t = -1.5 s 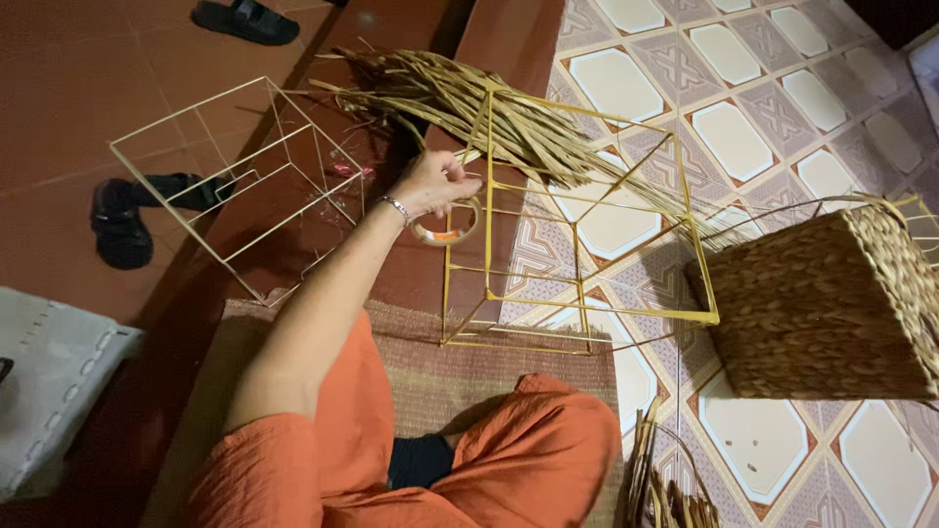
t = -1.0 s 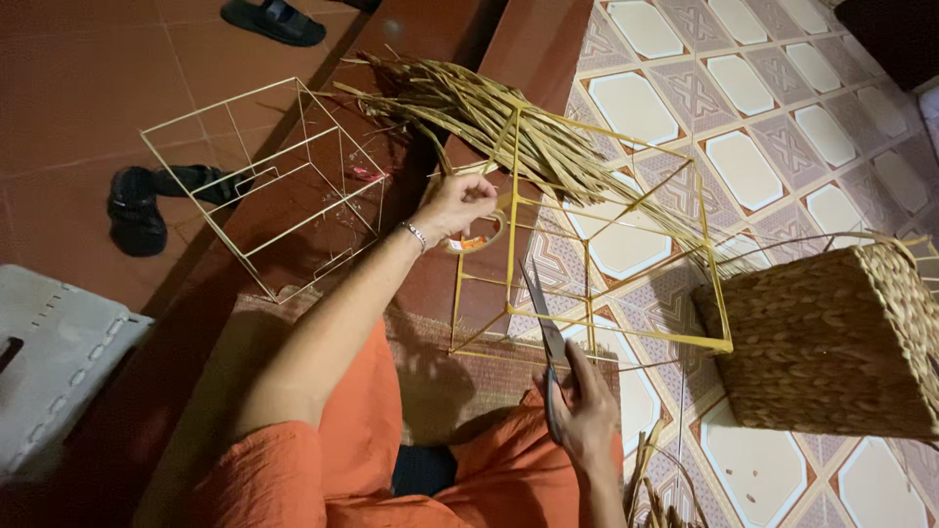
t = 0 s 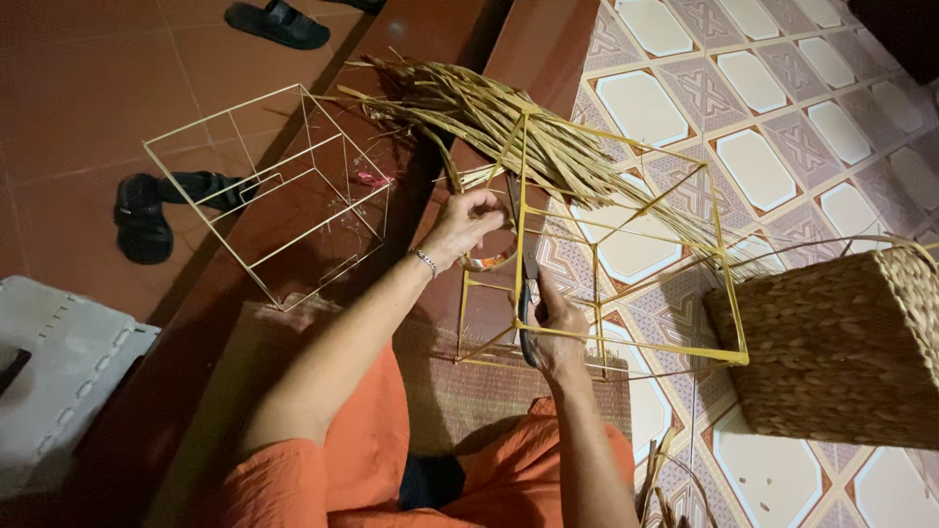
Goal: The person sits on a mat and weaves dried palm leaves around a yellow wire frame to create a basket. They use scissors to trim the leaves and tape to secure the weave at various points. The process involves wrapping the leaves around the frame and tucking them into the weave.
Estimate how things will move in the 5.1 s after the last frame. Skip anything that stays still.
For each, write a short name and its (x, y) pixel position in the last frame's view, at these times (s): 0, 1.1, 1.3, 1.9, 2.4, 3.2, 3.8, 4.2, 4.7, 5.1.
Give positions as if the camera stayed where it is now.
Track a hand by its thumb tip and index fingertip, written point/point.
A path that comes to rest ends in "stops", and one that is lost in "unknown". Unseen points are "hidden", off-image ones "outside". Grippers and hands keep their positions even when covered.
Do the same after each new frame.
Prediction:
yellow wire frame: (599, 252) (599, 252) (599, 252) (601, 241) (629, 228) (653, 263) (618, 259) (621, 277) (663, 289) (663, 289)
roll of yellow tape: (487, 245) (456, 249) (453, 322) (513, 285) (552, 263) (522, 271) (457, 294) (535, 216) (658, 284) (670, 305)
black scissors: (525, 286) (556, 327) (607, 406) outside outside stops
left hand: (502, 217)/(497, 218) (481, 223)/(479, 224) (491, 312)/(491, 310) (531, 258)/(529, 255) (585, 228)/(580, 233) (548, 233)/(542, 239) (475, 253)/(483, 255) (535, 182)/(542, 173) (677, 272)/(681, 269) (690, 306)/(696, 298)
right hand: (513, 295)/(536, 264) (544, 350)/(574, 320) (595, 430)/(619, 401) outside (676, 436)/(697, 423) (732, 234)/(745, 271) (828, 380)/(775, 389) (778, 363)/(738, 365) (743, 316)/(746, 300) (695, 307)/(702, 308)

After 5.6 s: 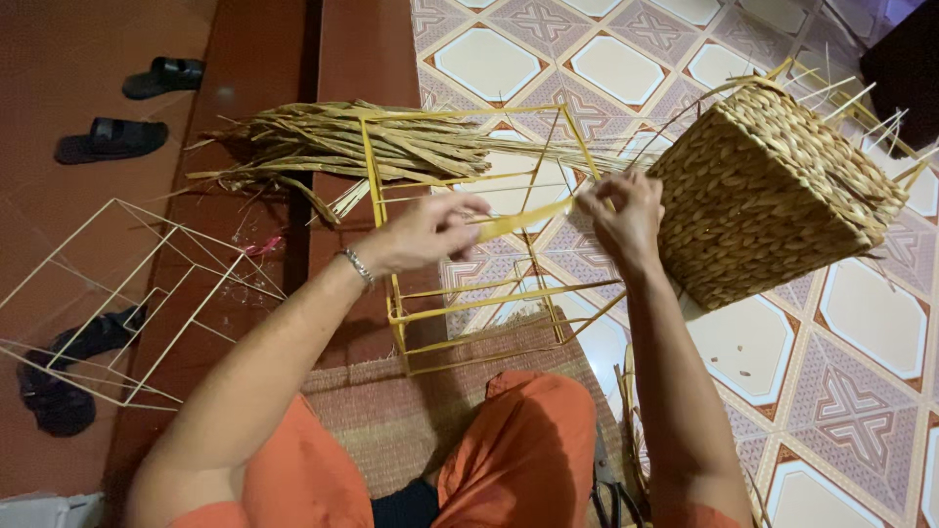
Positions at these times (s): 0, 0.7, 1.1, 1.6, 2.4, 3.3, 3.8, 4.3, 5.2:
roll of yellow tape: (464, 238) (486, 218) (485, 215) (482, 213) (480, 200) (337, 234) (337, 237) hidden hidden
left hand: (477, 232)/(487, 212) (498, 199)/(492, 198) (495, 201)/(490, 198) (486, 197)/(483, 192) (486, 168)/(481, 166) (387, 216)/(349, 201) (384, 209)/(350, 210) (393, 217)/(373, 213) (410, 212)/(402, 212)
right hand: (575, 200)/(589, 207) (576, 185)/(581, 184) (574, 182)/(578, 183) (568, 184)/(579, 183) (565, 191)/(574, 197) (566, 191)/(575, 199) (568, 189)/(584, 190) (551, 186)/(550, 183) (531, 166)/(519, 174)

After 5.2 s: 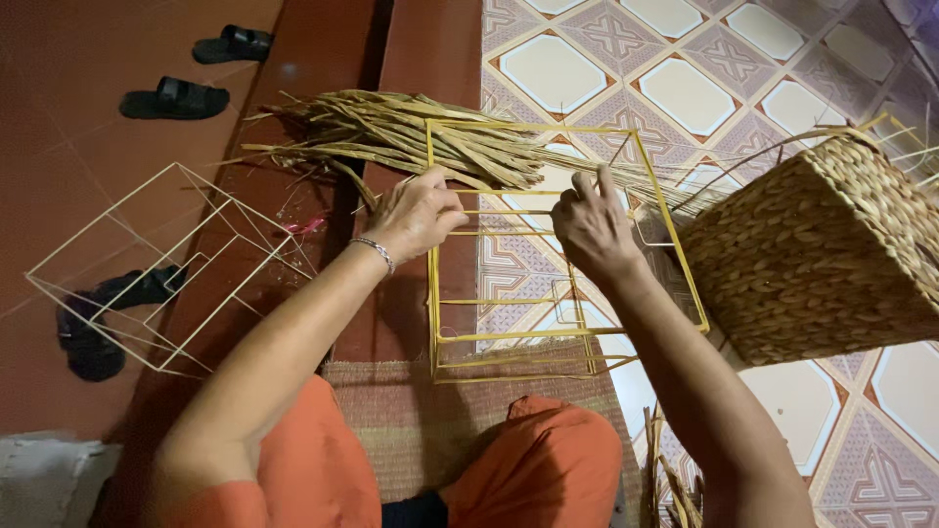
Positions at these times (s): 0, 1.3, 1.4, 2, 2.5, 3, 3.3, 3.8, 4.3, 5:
yellow wire frame: (550, 249) (533, 256) (531, 261) (571, 282) (555, 278) (554, 276) (579, 278) (591, 284) (594, 284) (599, 285)
roll of yellow tape: hidden hidden hidden (394, 344) (391, 344) (391, 341) (414, 338) (430, 375) (457, 390) (480, 385)
left hand: (462, 219)/(454, 218) (423, 313)/(429, 302) (421, 320)/(420, 313) (457, 369)/(453, 367) (452, 368)/(452, 365) (454, 371)/(450, 365) (462, 376)/(467, 370) (450, 379)/(434, 363) (490, 395)/(478, 388) (505, 381)/(495, 381)
right hand: (593, 186)/(579, 193) (511, 317)/(524, 313) (507, 321)/(522, 317) (580, 373)/(595, 357) (597, 369)/(599, 345) (596, 360)/(591, 358) (558, 369)/(555, 343) (539, 369)/(531, 369) (559, 377)/(552, 360) (551, 382)/(547, 380)

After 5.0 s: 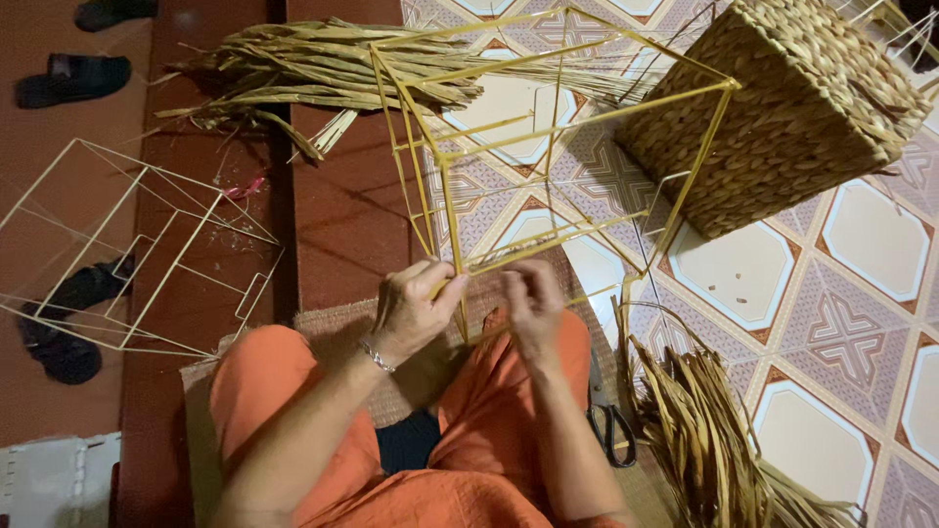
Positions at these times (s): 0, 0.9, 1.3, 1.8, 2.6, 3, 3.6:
yellow wire frame: (540, 169) (518, 125) (480, 123) (469, 110) stops
roll of yellow tape: (439, 285) (425, 216) (415, 206) (417, 187) (420, 193) (422, 210) (422, 211)
black scissors: (603, 411) (597, 400) (623, 402) (638, 321) (467, 198) (468, 186) (453, 191)
left hand: (462, 276)/(453, 279) (435, 167)/(436, 178) (421, 171)/(427, 172) (426, 171)/(414, 175) (415, 177)/(420, 172) stops
right hand: (512, 278)/(508, 278) (592, 432)/(608, 418) (612, 412)/(634, 395) (679, 373)/(649, 331) (492, 197)/(528, 221) (485, 187)/(520, 205) (465, 206)/(489, 190)

